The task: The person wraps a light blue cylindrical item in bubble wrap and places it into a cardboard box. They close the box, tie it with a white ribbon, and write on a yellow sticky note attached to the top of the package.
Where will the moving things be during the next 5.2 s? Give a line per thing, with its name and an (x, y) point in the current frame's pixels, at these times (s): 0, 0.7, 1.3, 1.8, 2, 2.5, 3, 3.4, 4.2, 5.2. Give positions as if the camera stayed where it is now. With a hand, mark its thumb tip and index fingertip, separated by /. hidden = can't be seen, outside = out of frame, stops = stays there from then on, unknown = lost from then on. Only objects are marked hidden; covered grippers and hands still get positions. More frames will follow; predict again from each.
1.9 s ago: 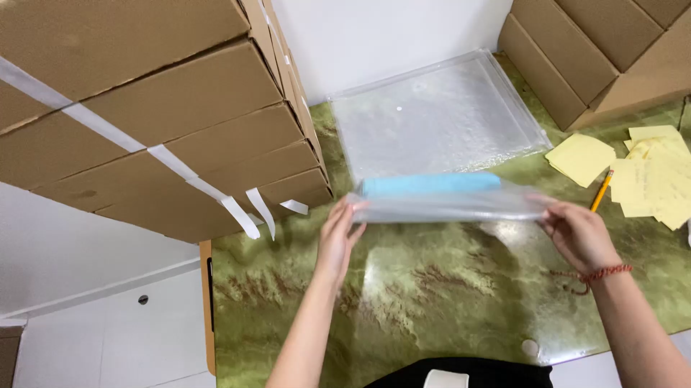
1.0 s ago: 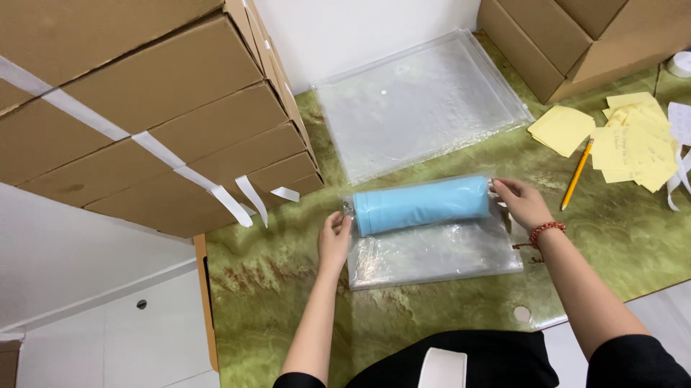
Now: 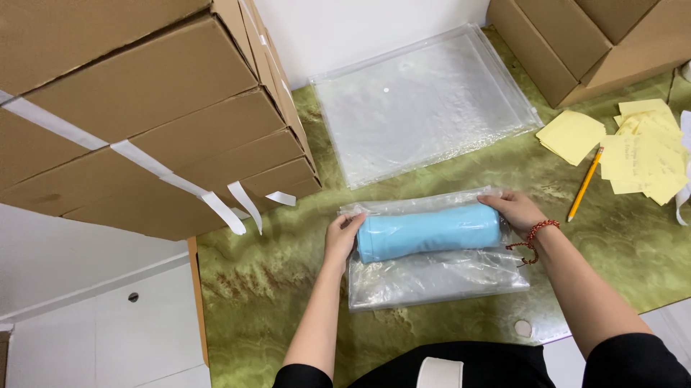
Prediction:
light blue roll in a clear plastic bag: (431, 237) (430, 250) (430, 250) (430, 249) (431, 250) (430, 249) (432, 253) (432, 255) (427, 257) (443, 255)
left hand: (366, 215)/(362, 215) (356, 217)/(356, 222) (345, 224)/(341, 224) (342, 224)/(340, 232) (352, 236)/(351, 244) (344, 238)/(344, 242) (373, 237)/(343, 230) (352, 224)/(348, 226) (400, 240)/(382, 225) (476, 238)/(473, 212)
right hand: (478, 199)/(486, 208) (479, 198)/(487, 203) (501, 210)/(502, 209) (500, 207)/(502, 210) (500, 201)/(502, 204) (506, 203)/(507, 205) (470, 219)/(487, 211) (488, 204)/(493, 208) (456, 222)/(458, 221) (523, 210)/(556, 172)

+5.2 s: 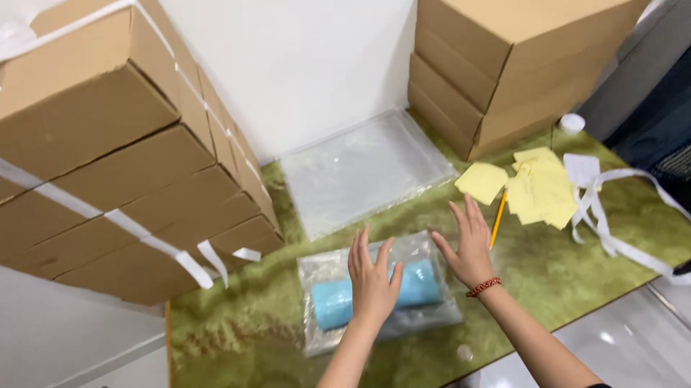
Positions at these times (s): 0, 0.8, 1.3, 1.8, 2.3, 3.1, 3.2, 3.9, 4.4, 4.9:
brown cardboard mailer box: (518, 24) (518, 24) (527, 4) (463, 30) (379, 155) (397, 171) (402, 170) (385, 158) (385, 172) (385, 172)
left hand: (398, 261)/(392, 240) (475, 137)/(479, 129) (476, 126)/(481, 118) (471, 93)/(418, 115) (349, 224)/(338, 232) (335, 234)/(340, 239) (342, 238)/(338, 242) (351, 239)/(338, 232) (333, 249)/(319, 245) (319, 310)/(305, 327)
right hand: (434, 236)/(450, 204) (557, 41)/(537, 68) outside/(550, 52) (497, 77)/(505, 96) (449, 170)/(439, 194) (460, 187)/(460, 201) (459, 170)/(462, 184) (367, 69)/(363, 54) (399, 126)/(390, 125) (438, 263)/(442, 272)

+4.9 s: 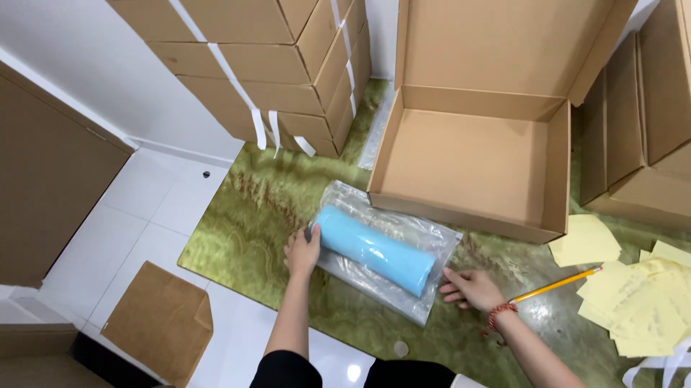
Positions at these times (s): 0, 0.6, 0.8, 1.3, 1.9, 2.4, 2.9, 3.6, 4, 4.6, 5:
light blue roll in a clear plastic bag: (375, 251) (372, 254) (372, 266) (387, 292) (381, 290) (391, 290) (391, 290) (391, 285) (394, 249) (465, 176) (454, 180)
left hand: (317, 224)/(305, 228) (304, 245)/(301, 246) (300, 248)/(294, 254) (455, 249)/(458, 241) (472, 254)/(470, 254) (322, 239)/(311, 238) (316, 257)/(310, 261) (333, 278)/(325, 278) (328, 251)/(319, 247) (417, 160)/(405, 159) (403, 149)/(402, 139)
right hand: (441, 271)/(442, 282) (433, 292)/(432, 295) (438, 310)/(436, 315) (474, 297)/(474, 298) (460, 305)/(457, 303) (471, 282)/(466, 303) (447, 299)/(455, 300) (439, 298)/(450, 285) (457, 268)/(464, 247) (522, 183)/(534, 178) (557, 135)/(561, 123)

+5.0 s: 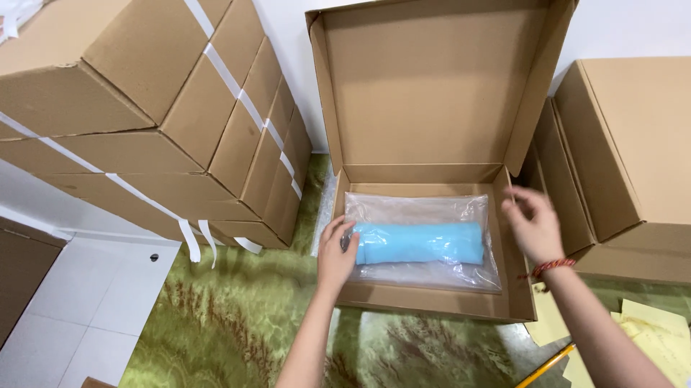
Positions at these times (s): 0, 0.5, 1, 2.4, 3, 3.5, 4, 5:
brown cardboard mailer box: (423, 221) (421, 220) (421, 228) (418, 254) (429, 258) (423, 283) (421, 334) (451, 354)
left hand: (356, 235)/(354, 223) (329, 275)/(323, 255) (310, 292)/(304, 262) (325, 319)/(321, 300) (308, 330)/(323, 294) (241, 315)/(246, 272) (189, 327)/(244, 293) (234, 341)/(261, 332)
right hand: (506, 204)/(507, 191) (514, 136)/(526, 124) (540, 197)/(518, 202) (526, 348)/(520, 336) (551, 331)/(555, 273) (607, 266)/(596, 217) (672, 251)/(589, 229) outside/(630, 311)

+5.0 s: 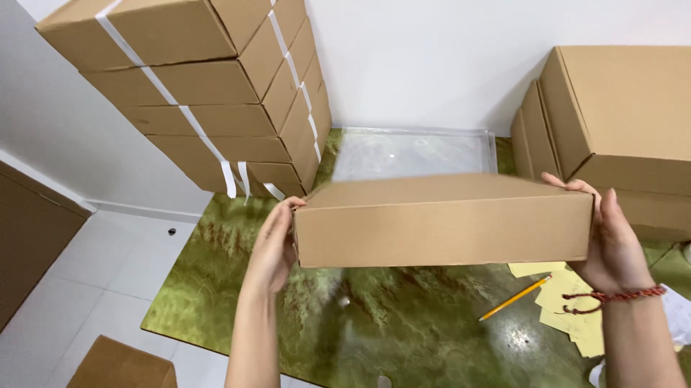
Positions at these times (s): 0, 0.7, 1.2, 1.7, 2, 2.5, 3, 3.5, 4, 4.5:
brown cardboard mailer box: (443, 221) (409, 238) (407, 243) stops
yellow pencil: (516, 297) (516, 297) (516, 297) (547, 323) (556, 306) (550, 291) (544, 285) stops
long white ribbon: (655, 351) (655, 351) (655, 351) (655, 351) (655, 351) (655, 351) (655, 351) outside outside outside
left hand: (286, 205)/(304, 207) (311, 245)/(321, 239) (339, 264)/(333, 250) (477, 323)/(477, 270) (459, 328)/(470, 280) (461, 328)/(471, 280) (449, 327)/(471, 281) (540, 350)/(538, 321) outside/(628, 383) (440, 223)/(431, 238)
right hand: (611, 189)/(570, 191) (506, 250)/(498, 236) (509, 293)/(502, 290) (514, 326)/(525, 323) (549, 309)/(547, 304) (538, 297)/(533, 292) (538, 324)/(538, 305) outside outside outside

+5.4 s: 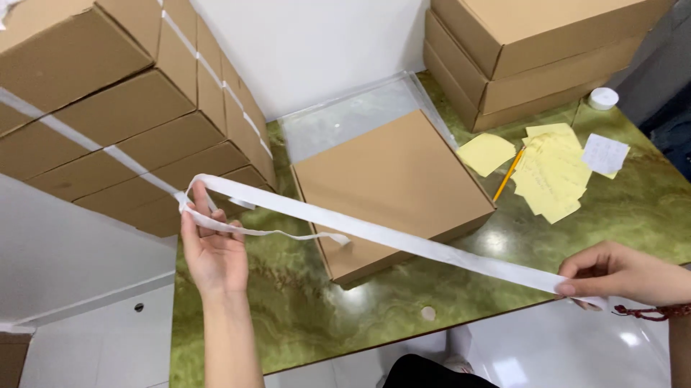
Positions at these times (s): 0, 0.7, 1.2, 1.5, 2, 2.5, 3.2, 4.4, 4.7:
brown cardboard mailer box: (391, 194) (391, 194) (391, 194) (391, 194) (391, 194) (391, 194) (391, 194) (397, 186) (394, 177)
long white ribbon: (378, 234) hidden (316, 30) outside outside outside (382, 137) (364, 171) (359, 148)
left hand: (186, 213)/(191, 202) (227, 193)/(227, 192) (301, 77)/(301, 84) (331, 48)/(331, 54) (372, 46)/(375, 44) (373, 124)/(370, 124) (345, 231)/(344, 230) (324, 227)/(330, 237) (321, 225)/(329, 234)
right hand: (561, 292)/(565, 304) (496, 286)/(491, 295) (537, 215)/(529, 214) (533, 194)/(527, 199) (503, 176)/(498, 178) (503, 216)/(499, 220) (498, 230)/(499, 219) (473, 233)/(478, 221) (439, 250)/(443, 238)

